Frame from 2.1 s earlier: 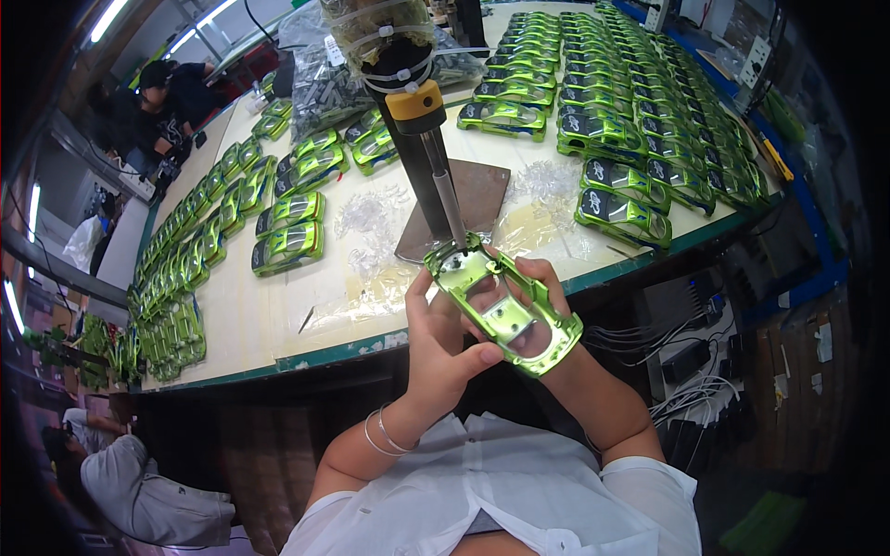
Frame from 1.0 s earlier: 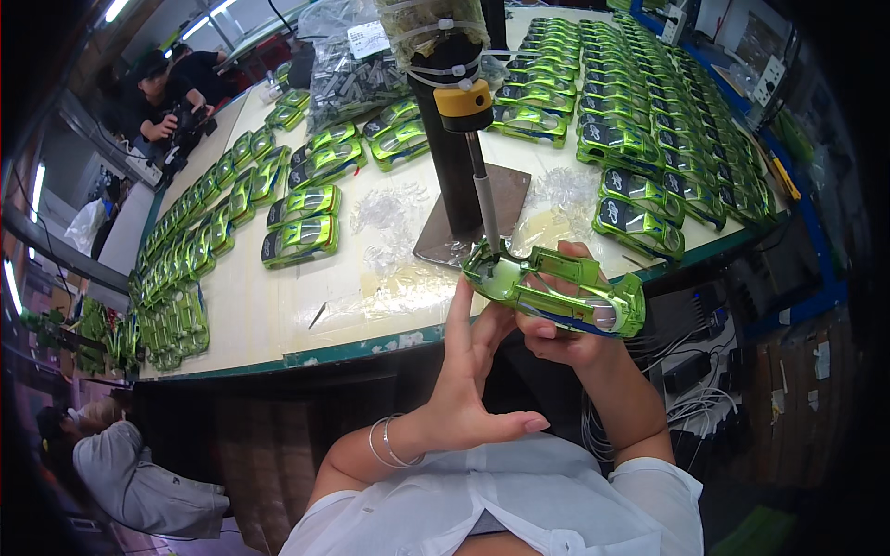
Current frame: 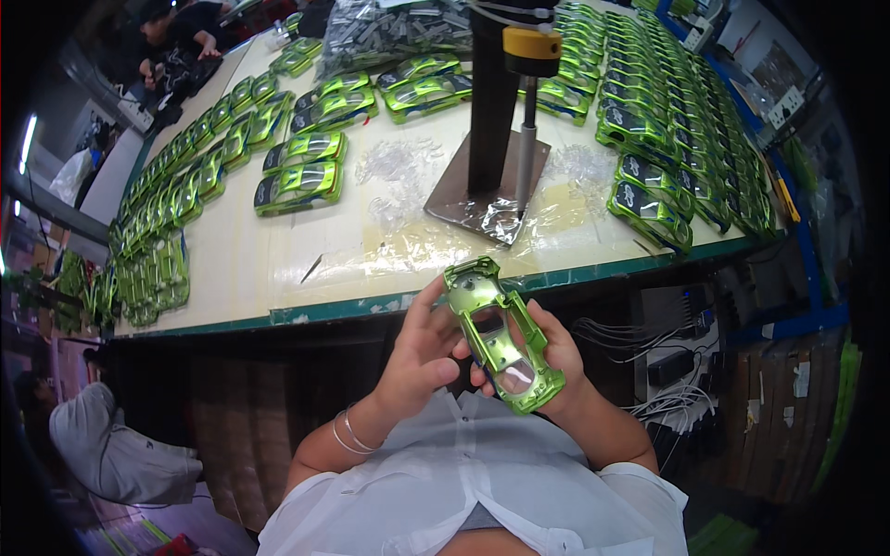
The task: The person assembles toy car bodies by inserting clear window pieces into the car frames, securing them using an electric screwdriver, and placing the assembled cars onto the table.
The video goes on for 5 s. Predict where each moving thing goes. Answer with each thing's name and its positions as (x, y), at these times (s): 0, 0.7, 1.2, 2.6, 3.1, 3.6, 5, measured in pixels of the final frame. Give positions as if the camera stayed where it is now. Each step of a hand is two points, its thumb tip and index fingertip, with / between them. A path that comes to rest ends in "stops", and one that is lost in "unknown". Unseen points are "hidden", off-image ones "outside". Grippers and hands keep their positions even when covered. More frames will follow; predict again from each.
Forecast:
green toy car body: (502, 335) (463, 373) (462, 376) (551, 83) (574, 73) stops
left hand: (454, 364)/(448, 274) (432, 393)/(442, 335) (428, 357)/(434, 351) (311, 261)/(317, 271) (321, 261)/(325, 268) (321, 261)/(325, 268) (188, 286)/(179, 280)
right hand: (534, 299)/(472, 313) (489, 383)/(480, 351) (497, 381)/(469, 357) (550, 101)/(538, 66) (600, 90)/(594, 58) (648, 145)/(639, 108) (580, 352)/(567, 315)

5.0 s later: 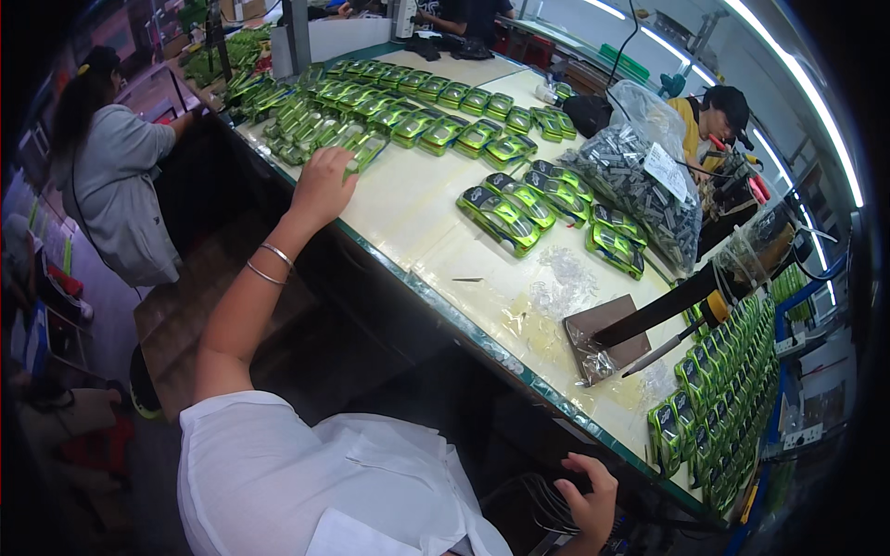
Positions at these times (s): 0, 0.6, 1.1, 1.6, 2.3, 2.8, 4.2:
green toy car body: (362, 152) (372, 212) (448, 403) (467, 434) (437, 468) (425, 452) (540, 436)
left hand: (355, 176)/(352, 165) (363, 209)/(363, 212) (471, 314)/(467, 328) (531, 285)/(538, 281) (528, 259)/(519, 255) (523, 256)/(522, 251) (513, 430)/(538, 411)
right hand: (559, 485)/(574, 456) (455, 449)/(459, 413) (421, 435)/(452, 388) (431, 460)/(463, 423) (401, 488)/(440, 451) (389, 468)/(418, 438) (500, 459)/(554, 428)

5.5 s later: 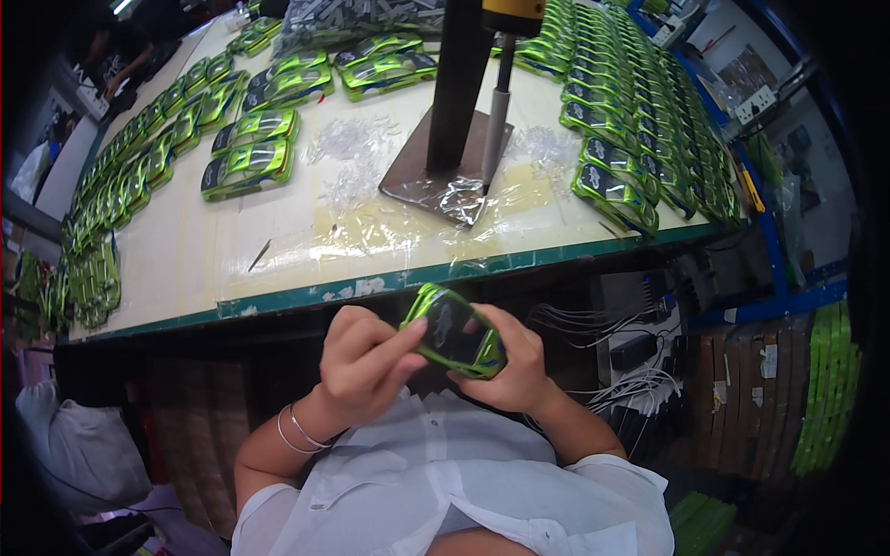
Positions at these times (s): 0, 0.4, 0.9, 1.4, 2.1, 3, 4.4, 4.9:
green toy car body: (453, 332) (444, 346) (457, 328) (456, 334) (433, 367) (431, 363) (453, 324) (461, 335)
small clear plastic piece: hidden hidden hidden hidden hidden (557, 152) (479, 306) hidden
left hand: (423, 359)/(420, 322) (392, 348)/(424, 344) (401, 313)/(443, 313) (409, 334)/(433, 333) (378, 310)/(408, 324) (384, 311)/(408, 324) (444, 335)/(445, 331) (453, 350)/(450, 342)
right hand: (457, 368)/(472, 306) (462, 374)/(468, 315) (460, 366)/(473, 306) (469, 365)/(477, 306) (551, 206)/(552, 198) (566, 154)/(558, 143) (492, 323)/(488, 311) (489, 334)/(492, 321)

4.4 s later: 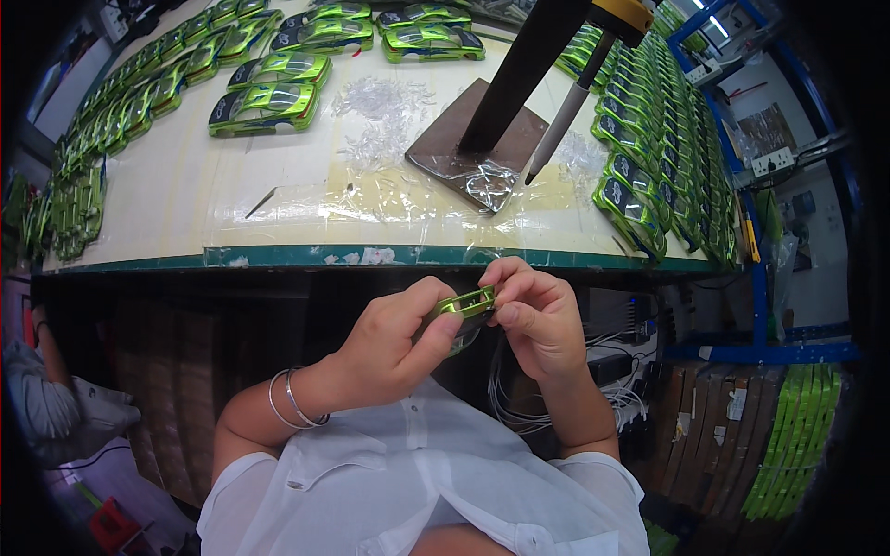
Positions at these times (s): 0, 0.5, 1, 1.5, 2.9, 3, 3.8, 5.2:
green toy car body: (463, 311) (467, 324) (467, 339) (446, 306) (490, 337) (490, 337) (538, 263) (564, 265)
left hand: (453, 322)/(453, 317) (457, 339)/(454, 330) (453, 350)/(453, 344) (419, 303)/(427, 316) (476, 395)/(469, 263) (477, 395)/(468, 264) (532, 290)/(502, 188) (561, 283)/(517, 184)
right hand: (502, 318)/(500, 304) (496, 327)/(500, 315) (498, 344)/(484, 321) (409, 344)/(462, 292) (535, 306)/(480, 268) (536, 305)/(480, 268) (585, 218)/(513, 205) (619, 230)/(534, 219)

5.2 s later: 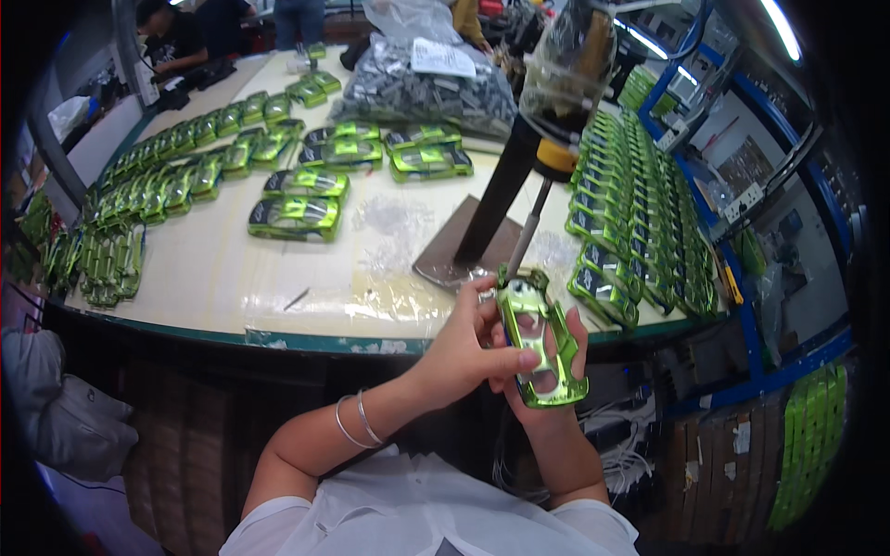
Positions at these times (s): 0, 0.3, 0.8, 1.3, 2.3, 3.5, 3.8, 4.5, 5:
green toy car body: (540, 341) (528, 330) (543, 326) (551, 324) (542, 341) (472, 443) (474, 448) (651, 278) (549, 185)
left hand: (534, 354)/(499, 280) (515, 366)/(476, 275) (506, 416)/(473, 283) (513, 436)/(476, 288) (518, 422)/(470, 309) (455, 464)/(458, 412) (456, 472)/(460, 417) (402, 401)/(401, 378) (323, 319)/(320, 310)
right hand: (584, 306)/(513, 307) (559, 291)/(505, 281) (571, 289)/(521, 306) (569, 287)/(520, 309) (560, 304)/(514, 320) (477, 476)/(465, 427) (475, 475)/(477, 412) (663, 263)/(646, 246) (543, 194)/(544, 179)

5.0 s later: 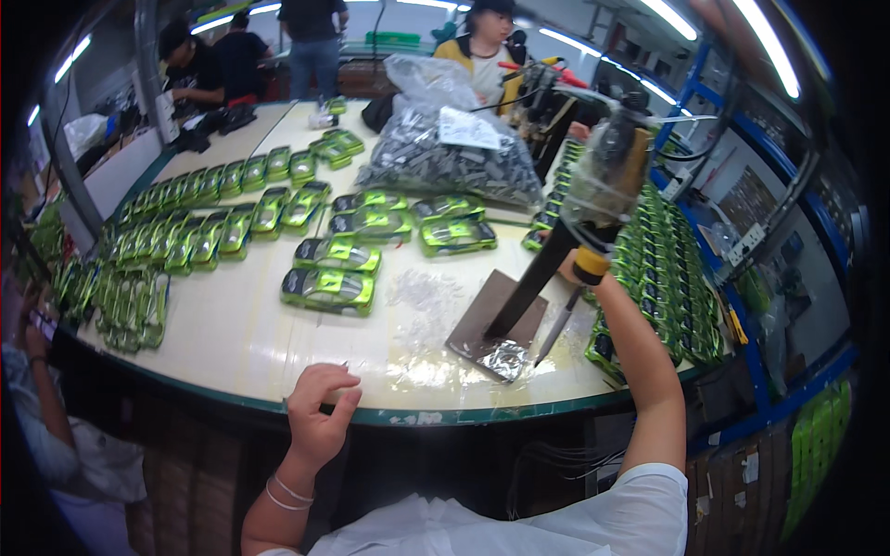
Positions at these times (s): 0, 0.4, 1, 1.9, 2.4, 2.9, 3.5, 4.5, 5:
green toy car body: (156, 310) (156, 310) (162, 350) (463, 489) (478, 491) (490, 460) (483, 431) (468, 439) (482, 461)
small clear plastic piece: hidden hidden hidden hidden hidden (381, 380) (461, 428) (438, 432) hidden
left hand: (357, 390)/(353, 382) (300, 375)/(295, 365) (173, 371)/(171, 374) (392, 325)/(389, 320) (376, 336)/(377, 330) (368, 384)/(376, 376) (457, 448)/(459, 419) (434, 442)/(432, 422) (421, 426)/(457, 440)
right hand: (548, 256)/(548, 241) (619, 294)/(617, 273) (522, 496)/(514, 480) (487, 517)/(434, 471) (523, 493)/(440, 483) (516, 489)/(467, 432) (472, 461)/(496, 398) (450, 469)/(473, 415) (556, 360)/(557, 353)

